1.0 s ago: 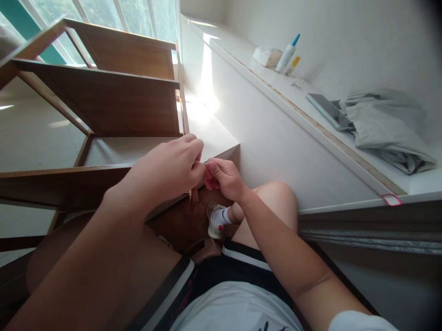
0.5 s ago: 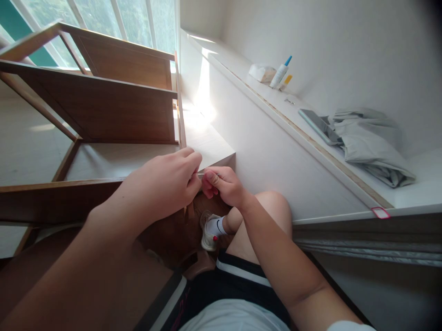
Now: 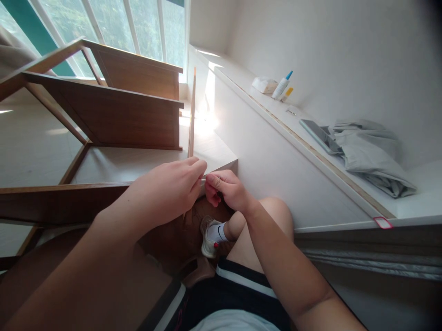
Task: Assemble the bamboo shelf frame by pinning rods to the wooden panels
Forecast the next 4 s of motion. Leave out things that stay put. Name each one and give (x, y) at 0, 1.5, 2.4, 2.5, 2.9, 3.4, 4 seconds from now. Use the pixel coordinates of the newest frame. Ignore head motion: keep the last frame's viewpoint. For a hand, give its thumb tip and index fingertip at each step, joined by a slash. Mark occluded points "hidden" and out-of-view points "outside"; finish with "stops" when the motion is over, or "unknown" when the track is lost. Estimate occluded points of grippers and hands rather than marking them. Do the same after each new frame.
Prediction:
right hand: (207, 175)/(215, 194) (217, 169)/(219, 192) (217, 172)/(217, 190) (216, 173)/(216, 191) (216, 174)/(214, 192) stops

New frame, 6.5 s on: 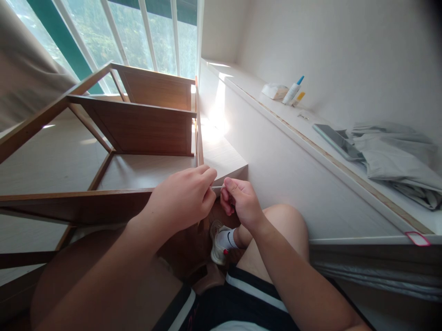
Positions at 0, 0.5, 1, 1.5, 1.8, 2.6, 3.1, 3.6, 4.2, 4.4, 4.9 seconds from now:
right hand: (227, 178)/(227, 200) (224, 177)/(230, 200) (229, 176)/(236, 199) (227, 181)/(228, 201) (226, 183)/(224, 200) (225, 185)/(224, 198) (226, 178)/(227, 199) (224, 176)/(230, 199) (226, 176)/(233, 199) (231, 174)/(236, 197) (227, 180)/(229, 199)

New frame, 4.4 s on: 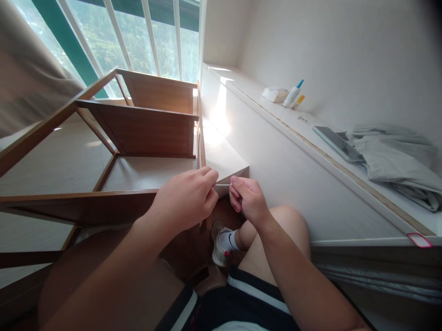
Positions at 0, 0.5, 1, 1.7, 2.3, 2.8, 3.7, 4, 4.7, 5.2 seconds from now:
right hand: (232, 176)/(238, 198) (229, 181)/(231, 200) (228, 182)/(229, 200) (226, 185)/(225, 199) (227, 184)/(227, 203) (228, 178)/(230, 202) (230, 181)/(233, 202) (227, 183)/(229, 203) (227, 186)/(226, 202) (227, 182)/(228, 203)

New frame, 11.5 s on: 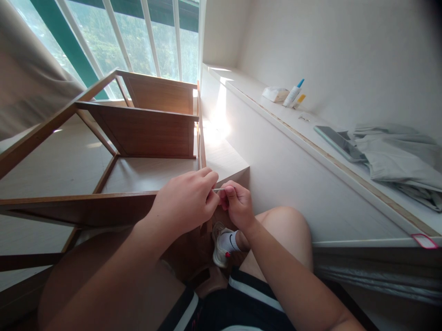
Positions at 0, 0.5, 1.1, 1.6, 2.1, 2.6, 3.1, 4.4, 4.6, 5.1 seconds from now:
right hand: (229, 186)/(224, 202) (229, 186)/(224, 202) (228, 187)/(225, 202) (225, 181)/(229, 204) (225, 178)/(233, 203) (227, 183)/(228, 203) (229, 187)/(226, 204) (227, 185)/(225, 201) (227, 183)/(226, 204) (224, 178)/(231, 203)

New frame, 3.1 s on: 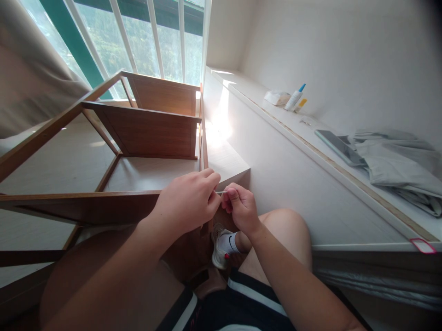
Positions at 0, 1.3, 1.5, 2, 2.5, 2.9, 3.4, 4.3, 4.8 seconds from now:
right hand: (230, 188)/(227, 204) (229, 186)/(226, 202) (228, 184)/(228, 204) (226, 179)/(233, 204) (227, 181)/(232, 204) (232, 180)/(236, 203) (230, 184)/(229, 203) (227, 179)/(231, 204) (227, 179)/(233, 202)

